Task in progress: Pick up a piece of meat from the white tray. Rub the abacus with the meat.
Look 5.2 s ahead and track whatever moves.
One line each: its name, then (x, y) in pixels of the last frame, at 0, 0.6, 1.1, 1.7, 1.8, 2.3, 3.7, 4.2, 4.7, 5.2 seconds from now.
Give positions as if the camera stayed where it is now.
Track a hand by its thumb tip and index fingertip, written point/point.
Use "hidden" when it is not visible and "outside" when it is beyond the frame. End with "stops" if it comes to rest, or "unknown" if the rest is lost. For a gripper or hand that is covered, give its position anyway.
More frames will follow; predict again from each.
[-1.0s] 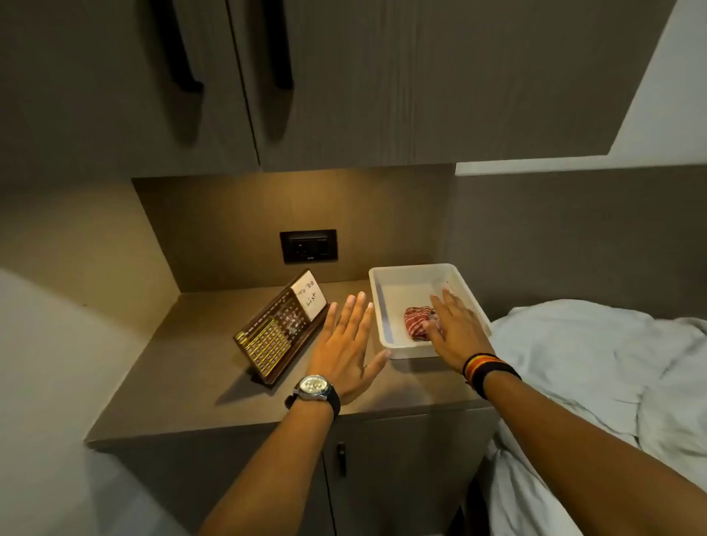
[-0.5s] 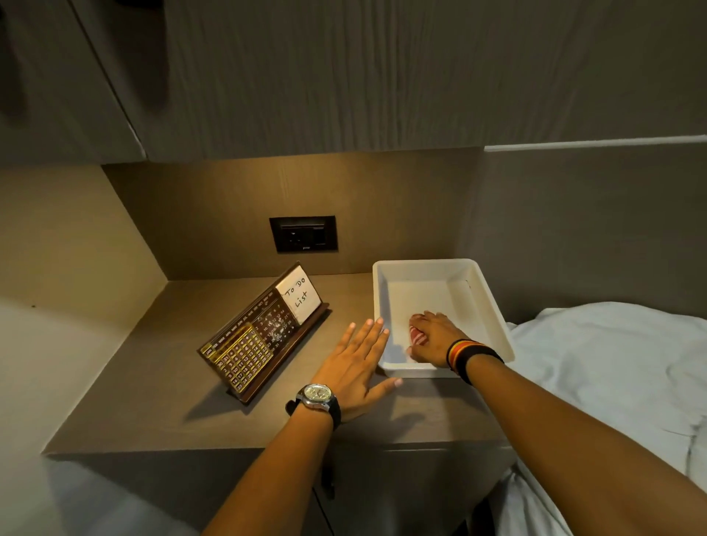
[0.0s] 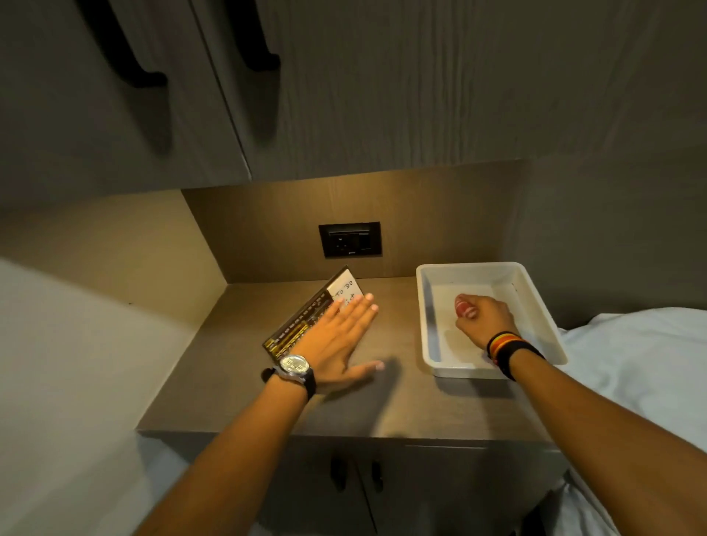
red and white striped piece of meat: (466, 308) (341, 305) (319, 324) (324, 328) (313, 343) (311, 349) (313, 310) (324, 326) (313, 344) (409, 312)
wooden abacus with to-do list note: (313, 323) (315, 331) (318, 333) (321, 334) (322, 329) (322, 328) (319, 333) (323, 332) (325, 330) (329, 331)
left hand: (385, 361)/(375, 303) (287, 379)/(305, 291) (295, 381)/(307, 288) (296, 381)/(307, 288) (296, 380)/(307, 288) (296, 381)/(307, 289) (299, 384)/(305, 291) (301, 381)/(308, 290) (301, 383)/(308, 291) (328, 370)/(322, 284)
right hand: (465, 313)/(463, 315) (333, 317)/(346, 290) (321, 335)/(322, 302) (320, 344)/(325, 313) (310, 358)/(317, 324) (306, 364)/(314, 332) (316, 327)/(312, 298) (330, 341)/(324, 314) (320, 357)/(315, 326) (408, 315)/(405, 295)

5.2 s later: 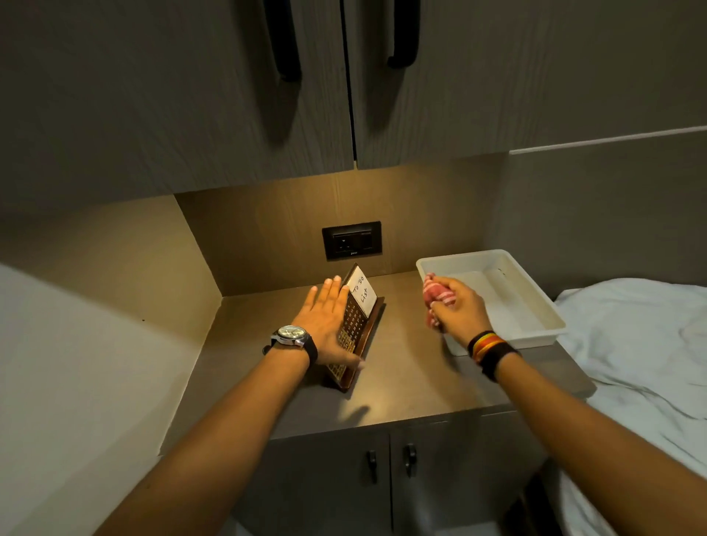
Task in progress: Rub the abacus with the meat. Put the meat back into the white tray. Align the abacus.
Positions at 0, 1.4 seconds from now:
red and white striped piece of meat: (437, 295) (495, 309)
left hand: (365, 360)/(345, 280) (358, 352)/(308, 363)
right hand: (435, 298)/(429, 281) (375, 268)/(374, 284)

